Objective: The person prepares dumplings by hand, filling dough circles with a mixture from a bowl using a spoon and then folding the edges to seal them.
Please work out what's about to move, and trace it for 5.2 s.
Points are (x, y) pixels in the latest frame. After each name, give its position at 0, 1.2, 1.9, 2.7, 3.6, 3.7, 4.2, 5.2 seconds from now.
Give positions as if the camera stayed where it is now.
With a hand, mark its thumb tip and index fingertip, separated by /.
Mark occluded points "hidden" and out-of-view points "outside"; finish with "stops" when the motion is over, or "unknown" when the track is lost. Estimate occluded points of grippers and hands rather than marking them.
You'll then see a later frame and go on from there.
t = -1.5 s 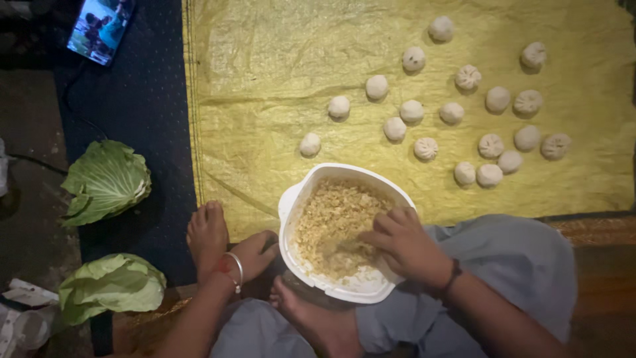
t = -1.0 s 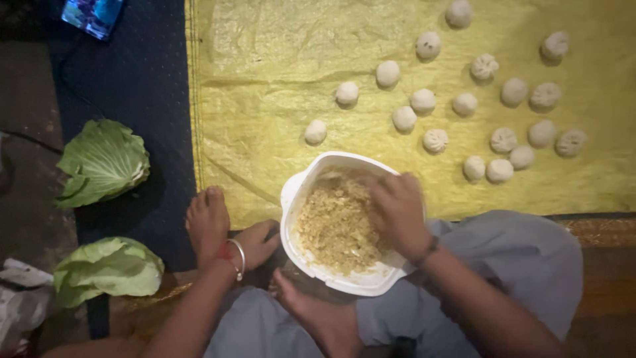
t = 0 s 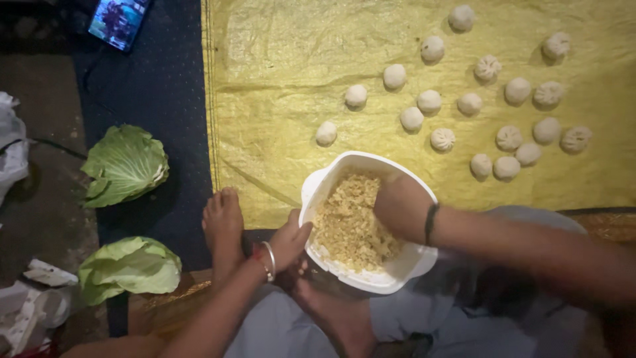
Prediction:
metal spoon: hidden (344, 259) (379, 243) (396, 227) (405, 245) (415, 235) (410, 234) (401, 234)
right hand: (391, 215)/(397, 213) (364, 269)/(354, 270) (403, 265)/(403, 271) (409, 262)/(406, 240) (429, 264)/(426, 258) (434, 268)/(431, 252) (405, 230)/(399, 206) (424, 267)/(413, 236)

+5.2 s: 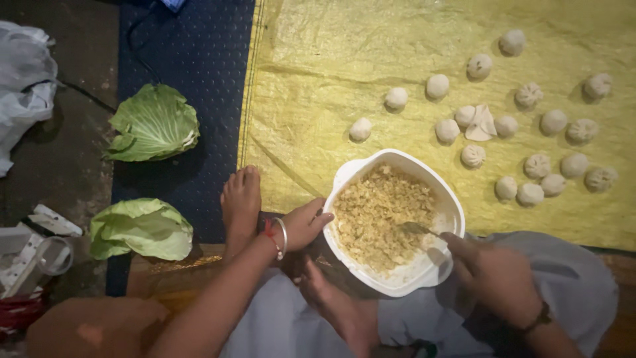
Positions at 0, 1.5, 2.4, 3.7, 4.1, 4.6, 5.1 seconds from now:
metal spoon: (425, 231) (456, 234) stops
dumpling dough wrapper: (481, 123) (483, 120) (402, 215) (414, 222) (386, 209) (361, 201) (366, 215)
left hand: (330, 214)/(323, 210) (329, 211)/(324, 201) (400, 232)/(398, 222) (396, 202)/(398, 199) (369, 192)/(396, 205) (342, 177)/(369, 179) (355, 190)/(374, 194)
right hand: (447, 265)/(439, 233) (498, 122)/(497, 122) (417, 198)/(408, 193) (429, 190)/(415, 190) (392, 238)/(381, 221) (373, 282)/(360, 242) (396, 225)/(388, 215)

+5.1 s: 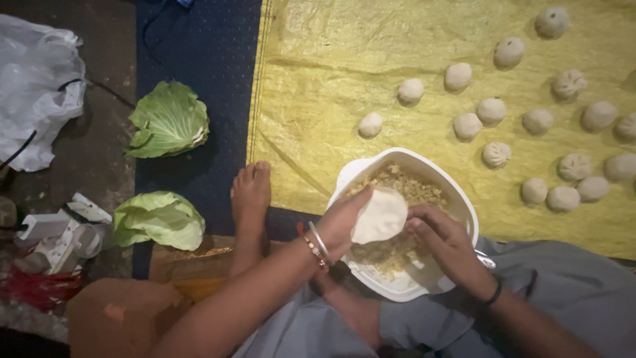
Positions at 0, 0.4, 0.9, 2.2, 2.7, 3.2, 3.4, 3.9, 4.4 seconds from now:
metal spoon: (479, 257) (422, 223) (418, 209) (403, 240) (419, 220) (403, 200) (400, 205) (392, 207) (392, 207)
dumpling dough wrapper: (379, 215) (362, 200) (352, 182) (339, 172) (385, 208) (395, 210) (391, 205) (393, 202) (397, 198)
left hand: (368, 187)/(389, 193) (350, 182)/(370, 180) (346, 185)/(355, 159) (324, 158)/(343, 153) (374, 190)/(393, 184) (376, 191)/(398, 187) (376, 189)/(396, 182) (375, 189)/(395, 179) (372, 183)/(397, 179)
right hand: (410, 228)/(403, 216) (434, 240)/(429, 215) (445, 230)/(437, 213) (432, 251)/(418, 243) (441, 235)/(429, 222) (426, 226)/(422, 204) (426, 228)/(423, 206) (414, 234)/(413, 212) (406, 240)/(406, 220)

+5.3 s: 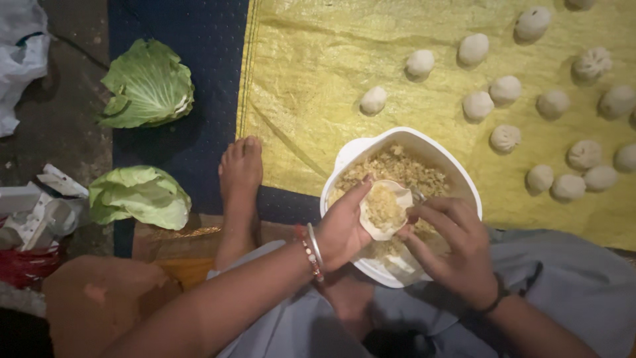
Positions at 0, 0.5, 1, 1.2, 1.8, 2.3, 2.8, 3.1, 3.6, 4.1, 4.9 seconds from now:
metal spoon: (415, 199) (429, 207) (422, 202) stops
dumpling dough wrapper: (386, 209) (384, 212) (387, 221) (384, 222) (386, 226) (390, 226) (390, 218) (393, 220) (395, 224) (397, 221) (392, 218)
left hand: (366, 179)/(399, 184) (362, 175)/(403, 190) (369, 188)/(404, 199) (370, 189)/(404, 202) (375, 195)/(410, 210) (380, 199)/(410, 210) (398, 212)/(403, 200) (397, 212)/(406, 203) (404, 217)/(413, 207) (403, 217)/(410, 206) (399, 217)/(403, 204)
right hand: (406, 233)/(413, 212) (439, 218)/(445, 215) (419, 231)/(426, 228) (440, 217)/(444, 216) (420, 234)/(420, 212) (423, 230)/(422, 214) (421, 224)/(420, 209) (423, 220)/(424, 206) (421, 223)/(423, 213) (422, 221)/(427, 206) (417, 230)/(417, 218)

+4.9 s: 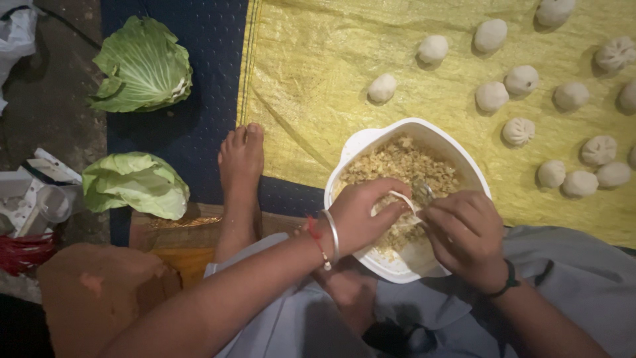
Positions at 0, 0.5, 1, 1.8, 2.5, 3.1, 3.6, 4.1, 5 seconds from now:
dumpling dough wrapper: (397, 209) (399, 209) (401, 210) (411, 211) (413, 212) (417, 218) (421, 215) (415, 218) (413, 204)
left hand: (405, 208)/(409, 195) (401, 208)/(407, 195) (403, 209)/(406, 196) (405, 213)/(413, 199) (412, 210)/(422, 199) (416, 221)/(427, 204) (413, 209)/(427, 203) (420, 215)/(431, 209) (408, 193)/(419, 196)
right hand: (423, 222)/(425, 209) (419, 224)/(422, 211) (414, 226)/(425, 209) (412, 223)/(427, 214) (411, 224)/(430, 213) (410, 229)/(430, 218) (416, 234)/(434, 221) (409, 236)/(428, 222) (429, 217)/(426, 212)

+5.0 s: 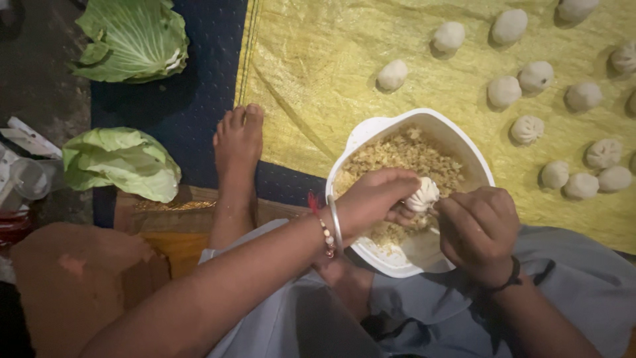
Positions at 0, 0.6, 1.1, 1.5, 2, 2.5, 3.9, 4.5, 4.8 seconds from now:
dumpling dough wrapper: (421, 195) (424, 209) (426, 217) (436, 197) (449, 201) (423, 199) (392, 175) (628, 117) outside
left hand: (418, 184)/(427, 187) (433, 197)/(428, 194) (437, 197)/(431, 214) (443, 171)/(452, 165) (460, 192)/(464, 186) (424, 201)/(443, 185) (395, 190)/(412, 163) (301, 127)/(324, 117) (308, 127)/(319, 123)
right hand: (440, 209)/(439, 204) (434, 215)/(434, 212) (432, 216)/(436, 213) (438, 205)/(444, 196) (441, 207)/(476, 171) (514, 181)/(478, 144) (448, 175)/(397, 165) outside/(635, 90) outside

